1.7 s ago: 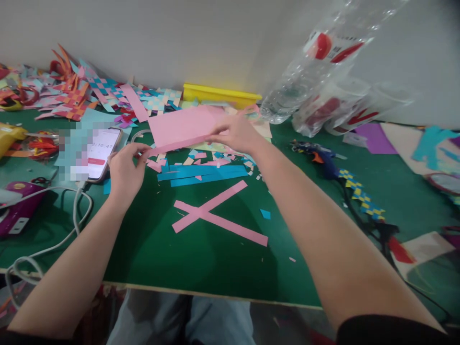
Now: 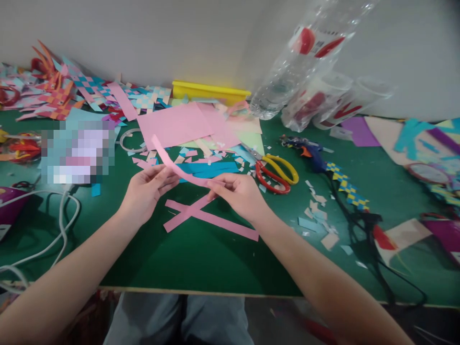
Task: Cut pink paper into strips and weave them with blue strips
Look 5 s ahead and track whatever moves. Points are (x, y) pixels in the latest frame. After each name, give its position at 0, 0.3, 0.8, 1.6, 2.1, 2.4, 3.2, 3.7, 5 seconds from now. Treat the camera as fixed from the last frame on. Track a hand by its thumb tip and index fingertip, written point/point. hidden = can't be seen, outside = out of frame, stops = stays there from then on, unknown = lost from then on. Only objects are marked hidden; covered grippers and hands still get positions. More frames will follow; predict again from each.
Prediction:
scissors with red and yellow handles: (269, 169) (269, 169) (265, 166) (247, 178) (221, 192) (221, 195) (222, 199) (221, 199) (223, 189)
pink paper strip: (180, 172) (170, 167) (170, 170) (181, 174) (180, 187) (180, 190) (180, 191) (181, 192) (176, 185)
left hand: (170, 167)/(173, 168) (170, 168)/(167, 171) (175, 171)/(170, 170) (182, 174)/(181, 174) (185, 189)/(188, 187) (188, 189)/(187, 190) (185, 196)/(191, 191) (189, 192)/(192, 190) (183, 186)/(185, 183)
right hand: (206, 183)/(205, 191) (236, 168)/(232, 172) (262, 171)/(269, 165) (232, 189)/(246, 162) (215, 209)/(221, 180) (213, 214)/(219, 184) (215, 216)/(218, 192) (216, 212)/(222, 200) (213, 208)/(224, 177)

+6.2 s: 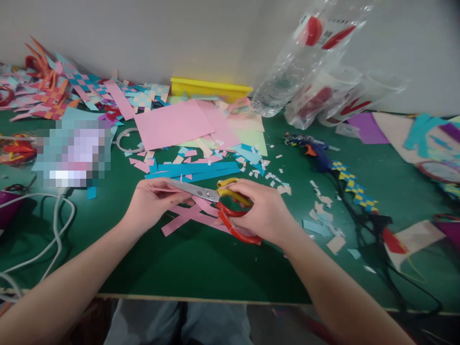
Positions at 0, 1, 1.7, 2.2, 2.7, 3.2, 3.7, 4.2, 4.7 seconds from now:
scissors with red and yellow handles: (221, 200) (272, 161) (278, 162) stops
pink paper strip: (183, 194) (166, 168) (184, 187) (206, 202) stops
pink paper strip: (190, 213) (190, 213) (190, 213) (200, 206) (201, 208) stops
blue paper strip: (190, 172) (190, 172) (190, 172) (190, 172) (190, 172) (198, 176) (202, 196) (205, 186) (177, 178)
left hand: (190, 194)/(188, 194) (160, 165)/(160, 167) (174, 175)/(175, 178) (191, 209)/(195, 194) (189, 209)/(192, 194) (167, 184)/(167, 182) (182, 193)/(181, 200) (195, 199)/(199, 185) (180, 180)/(178, 185)
right hand: (217, 214)/(222, 197) (262, 171)/(281, 155) (213, 201)/(212, 200) (227, 207)/(223, 193) (217, 217)/(209, 200) (217, 200)/(212, 191) (221, 196)/(216, 190) (209, 213)/(221, 227) (272, 161)/(280, 145)

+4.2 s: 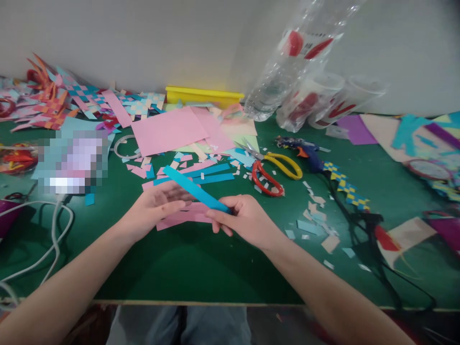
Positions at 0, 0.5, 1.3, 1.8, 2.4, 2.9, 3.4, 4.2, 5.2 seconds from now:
scissors with red and yellow handles: (269, 166) (269, 166) (264, 164) (266, 165) (226, 195) (224, 200) (223, 200) stops
blue paper strip: (197, 191) (170, 184) (168, 184) (168, 185) (156, 184) (151, 202) (153, 206) (155, 205) (157, 200)
left hand: (188, 203)/(193, 189) (175, 185)/(173, 190) (174, 185)/(173, 189) (174, 186)/(173, 188) (175, 187)/(174, 185) (180, 203)/(176, 198) (177, 207)/(180, 202) (177, 208)/(182, 200) (181, 206)/(181, 199)
right hand: (203, 216)/(215, 230) (262, 165)/(269, 149) (258, 171)/(274, 156) (261, 172)/(274, 163) (218, 204)/(236, 176) (221, 204)/(232, 188) (221, 204)/(230, 190) (225, 203)/(230, 192) (220, 204)/(228, 193)

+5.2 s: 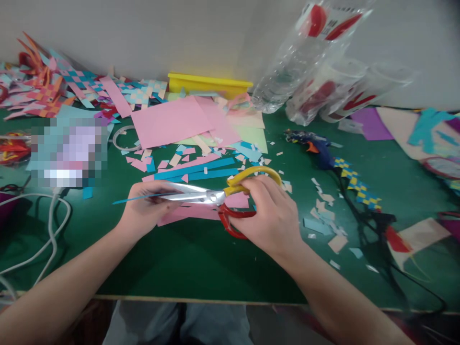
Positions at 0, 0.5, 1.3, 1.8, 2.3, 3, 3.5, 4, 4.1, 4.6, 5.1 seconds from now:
scissors with red and yellow handles: (226, 197) (278, 157) (270, 165) stops
pink paper strip: (238, 202) (238, 202) (202, 203) (202, 189) (201, 183) (218, 172) (220, 177) stops
pink paper strip: (180, 213) (180, 213) (203, 208) (203, 195) (204, 187) (221, 176) (225, 183) hidden hidden hidden hidden
pink paper strip: (205, 214) (205, 214) (207, 214) (206, 195) (205, 191) (207, 193) (229, 204) (251, 216) stops
blue paper strip: (157, 196) (164, 175) (156, 180) (157, 178) (134, 171) (169, 182) (182, 188) (177, 188) (176, 188) (169, 180) (171, 180)
left hand: (183, 202)/(183, 195) (165, 175)/(159, 178) (137, 157)/(146, 163) (144, 158)/(152, 162) (119, 153)/(129, 154) (166, 170)/(171, 169) (182, 183)/(186, 178) (184, 188)/(183, 191) (182, 188)/(182, 189) (176, 179)/(184, 175) (173, 175)/(182, 181)
right hand: (225, 200)/(235, 188) (261, 167)/(281, 159) (223, 221)/(217, 202) (222, 196)/(219, 189) (227, 187)/(223, 191) (227, 189)/(219, 178) (182, 202)/(194, 213) (177, 202)/(196, 211) (177, 203)/(195, 209) (181, 194)/(180, 195) (182, 196)/(185, 202)

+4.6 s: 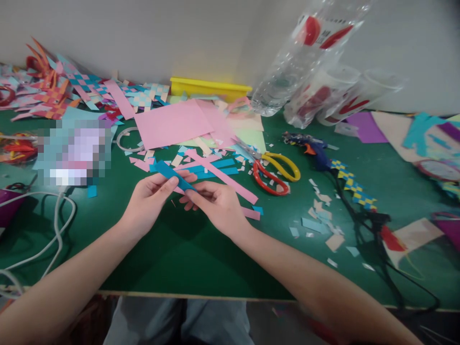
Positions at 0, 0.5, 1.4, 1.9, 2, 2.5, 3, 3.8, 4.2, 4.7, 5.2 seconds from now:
pink paper strip: (252, 214) (252, 214) (252, 214) (208, 199) (209, 198) (208, 194) (209, 192) (220, 195) (211, 202) (191, 197) (192, 185)
blue paper strip: (175, 177) (176, 177) (175, 173) (181, 200) (181, 205) stops
left hand: (180, 177)/(187, 174) (177, 174)/(184, 180) (163, 166)/(164, 165) (171, 182)/(168, 171) (172, 182)/(170, 164) (176, 187)/(171, 187) (177, 191)/(176, 193) (184, 181)/(182, 163) (212, 225)/(218, 222) (195, 190)/(201, 198) (193, 189)/(192, 194)
right hand: (184, 193)/(183, 194) (185, 194)/(188, 201) (192, 187)/(192, 191) (213, 201)/(213, 194) (216, 200)/(213, 193) (220, 196)/(214, 191) (219, 196)/(212, 192) (214, 174)/(211, 174) (220, 183)/(221, 182) (207, 196)/(199, 201) (208, 191)/(199, 167)

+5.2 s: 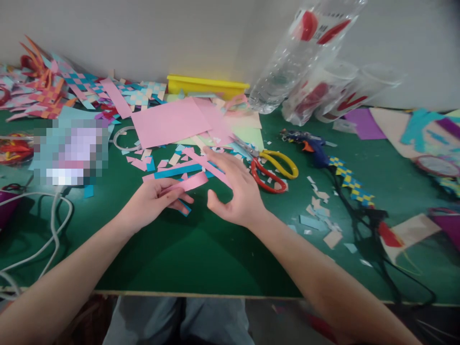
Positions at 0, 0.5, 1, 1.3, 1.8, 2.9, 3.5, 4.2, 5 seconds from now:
pink paper strip: (216, 172) (216, 172) (216, 172) (216, 172) (216, 172) (216, 172) (214, 170) (215, 169) (223, 180)
pink paper strip: hidden hidden hidden hidden hidden hidden (217, 174) (221, 155) (236, 183)
pink paper strip: (188, 184) (188, 181) (189, 182) (189, 182) (189, 180) (190, 193) (194, 195) stops
left hand: (189, 187)/(189, 193) (183, 185)/(183, 179) (182, 183)/(184, 180) (182, 184)/(184, 179) (176, 180)/(178, 178) (164, 173)/(165, 166) (184, 196)/(186, 195) (187, 195)/(189, 195) (171, 171)/(180, 177)
right hand: (205, 189)/(195, 166) (200, 185)/(202, 180) (200, 183)/(207, 183) (199, 184)/(207, 183) (201, 182)/(206, 180) (204, 183)/(210, 187) (217, 175)/(218, 175) (224, 161)/(219, 164) (222, 166)/(215, 167)

